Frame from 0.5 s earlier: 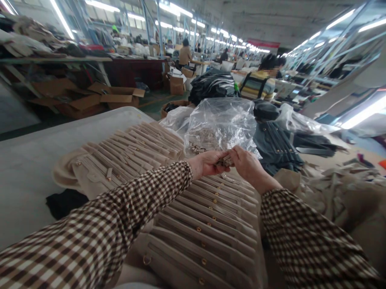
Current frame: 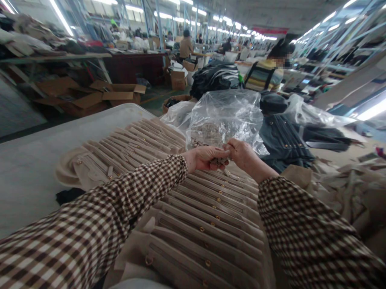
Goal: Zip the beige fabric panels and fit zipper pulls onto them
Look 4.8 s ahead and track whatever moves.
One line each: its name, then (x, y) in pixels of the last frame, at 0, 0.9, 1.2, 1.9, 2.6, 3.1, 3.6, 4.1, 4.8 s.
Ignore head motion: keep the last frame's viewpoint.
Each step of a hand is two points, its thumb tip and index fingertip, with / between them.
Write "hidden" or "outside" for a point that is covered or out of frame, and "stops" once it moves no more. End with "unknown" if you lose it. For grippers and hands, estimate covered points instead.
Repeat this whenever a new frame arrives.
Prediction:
bunch of beige zipper pulls: (221, 161) (212, 164) (218, 164) (221, 167) (221, 168) (220, 169) (217, 162) (218, 166) (222, 169)
beige zipper pull: (227, 153) (225, 170) (228, 172) (230, 175) (228, 176) (226, 175) (226, 168) hidden hidden
left hand: (236, 153)/(231, 157) (221, 168)/(219, 164) (229, 171)/(223, 169) (230, 176)/(226, 173) (221, 178)/(220, 175) (217, 176)/(220, 176) (222, 173)/(218, 171) (231, 173)/(224, 170) (230, 179)/(225, 176)
right hand: (225, 145)/(226, 152) (236, 175)/(234, 175) (238, 179)/(235, 179) (231, 174)/(233, 176) (233, 182)/(229, 183) (232, 182)/(228, 185) (226, 169)/(227, 170) (230, 166)/(234, 169) (225, 177)/(231, 188)

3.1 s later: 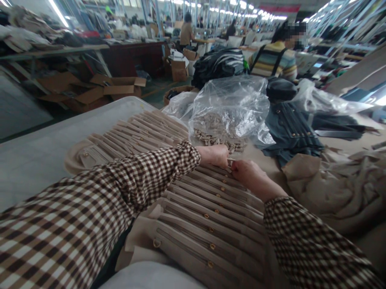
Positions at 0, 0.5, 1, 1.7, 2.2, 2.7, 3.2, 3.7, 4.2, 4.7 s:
bunch of beige zipper pulls: (224, 159) (221, 152) (222, 155) (226, 158) (223, 163) (221, 164) (215, 159) (220, 160) (221, 163) (220, 167)
beige zipper pull: hidden hidden (232, 161) (232, 165) (229, 171) (227, 172) (226, 166) hidden hidden hidden
beige zipper pull: hidden hidden hidden hidden hidden hidden hidden (229, 165) (228, 170) (226, 178)
left hand: (221, 166)/(224, 166) (226, 163)/(222, 160) (235, 162)/(228, 159) (234, 168)/(229, 165) (227, 174)/(222, 172) (227, 173)/(221, 173) (218, 168)/(214, 164) (233, 167)/(226, 165) (230, 175)/(225, 172) (220, 179)/(218, 177)
right hand: (236, 171)/(232, 175) (231, 159)/(231, 159) (235, 155)/(238, 158) (230, 166)/(235, 177) (233, 177)/(229, 179) (232, 177)/(229, 180) (231, 169)/(229, 171) (230, 162)/(232, 165) (230, 173)/(230, 172) (231, 181)/(228, 183)

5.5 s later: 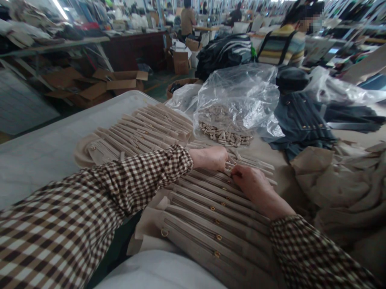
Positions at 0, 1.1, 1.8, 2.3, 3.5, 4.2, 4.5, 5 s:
bunch of beige zipper pulls: (223, 161) (228, 162) (225, 168) (217, 163) (225, 169) (221, 173) (220, 174) (218, 173)
beige zipper pull: hidden (236, 169) (230, 179) (226, 176) hidden hidden hidden hidden
beige zipper pull: hidden hidden hidden hidden (230, 169) (228, 183) (225, 185) (223, 182)
left hand: (221, 170)/(221, 171) (238, 176)/(231, 172) (229, 181)/(220, 176) (219, 173)/(213, 172) (235, 183)/(230, 181) (227, 184)/(218, 183) (222, 187)/(216, 184) (218, 183)/(214, 184)
right hand: (237, 176)/(233, 178) (235, 172)/(236, 174) (236, 183)/(232, 184) (233, 177)/(232, 180) (228, 165)/(232, 171) (229, 183)/(231, 190) (230, 189)/(225, 191) (232, 187)/(227, 191)

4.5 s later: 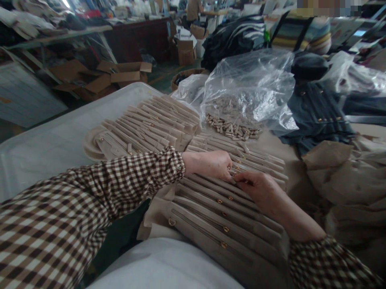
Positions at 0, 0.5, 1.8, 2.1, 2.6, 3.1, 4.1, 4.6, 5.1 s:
bunch of beige zipper pulls: (228, 167) (226, 166) (236, 165) (237, 171) (233, 173) (232, 174) (228, 175) (231, 178) (227, 182)
beige zipper pull: hidden hidden (246, 174) (243, 182) (239, 187) (234, 187) hidden hidden hidden
beige zipper pull: hidden hidden hidden hidden hidden hidden (239, 169) (238, 189) (231, 193)
left hand: (230, 180)/(223, 177) (225, 176)/(221, 177) (259, 184)/(244, 180) (243, 184)/(236, 184) (236, 186)/(231, 186) (231, 183)/(226, 186) (257, 163)/(242, 175) (237, 190)/(230, 191) (227, 189)/(219, 190)
right hand: (238, 183)/(232, 185) (240, 181)/(234, 185) (247, 178)/(245, 175) (242, 187)/(241, 188) (245, 191)/(240, 190) (243, 191)/(238, 194) (234, 171)/(236, 171) (237, 194)/(236, 194) (239, 198)/(234, 201)

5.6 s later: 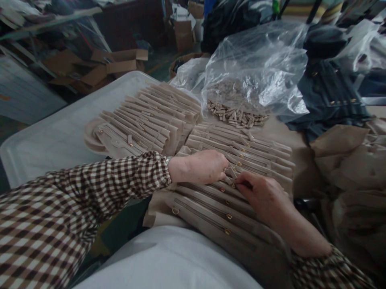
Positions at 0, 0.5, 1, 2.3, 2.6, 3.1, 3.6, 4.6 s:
bunch of beige zipper pulls: (224, 169) (228, 165) (225, 160) (217, 177) (213, 170) (221, 174) (224, 181) (223, 187)
beige zipper pull: hidden (232, 164) (246, 162) (222, 185) (219, 184) hidden hidden hidden
beige zipper pull: hidden hidden hidden hidden hidden (228, 176) (233, 193) (227, 185)
left hand: (223, 175)/(216, 179) (238, 182)/(247, 172) (242, 171)/(241, 169) (213, 182)/(205, 185) (210, 175)/(206, 178) (235, 191)/(236, 187) (234, 194)/(226, 197) (226, 194)/(235, 191)
right hand: (241, 184)/(239, 188) (228, 165)/(228, 170) (248, 161)/(250, 163) (230, 193)/(230, 199) (229, 188)/(229, 191) (228, 180)/(228, 183) (235, 197)/(232, 198) (227, 194)/(222, 186)

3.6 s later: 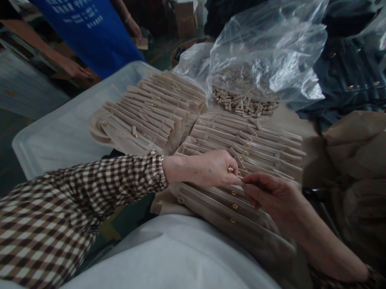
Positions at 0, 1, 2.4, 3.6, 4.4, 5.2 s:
bunch of beige zipper pulls: (231, 169) (230, 176) (233, 193) (231, 191) (222, 186) (226, 196)
beige zipper pull: (240, 181) (234, 174) (235, 205) (235, 204) (229, 198) hidden
left hand: (242, 183)/(233, 186) (233, 182)/(242, 179) (234, 199)/(225, 202) (231, 195)/(221, 199) (222, 192)/(214, 194) (235, 214)/(227, 217)
right hand: (242, 185)/(238, 187) (233, 182)/(229, 174) (244, 209)/(236, 211) (242, 203)/(234, 206) (241, 204)/(237, 208) (252, 219)/(251, 216)

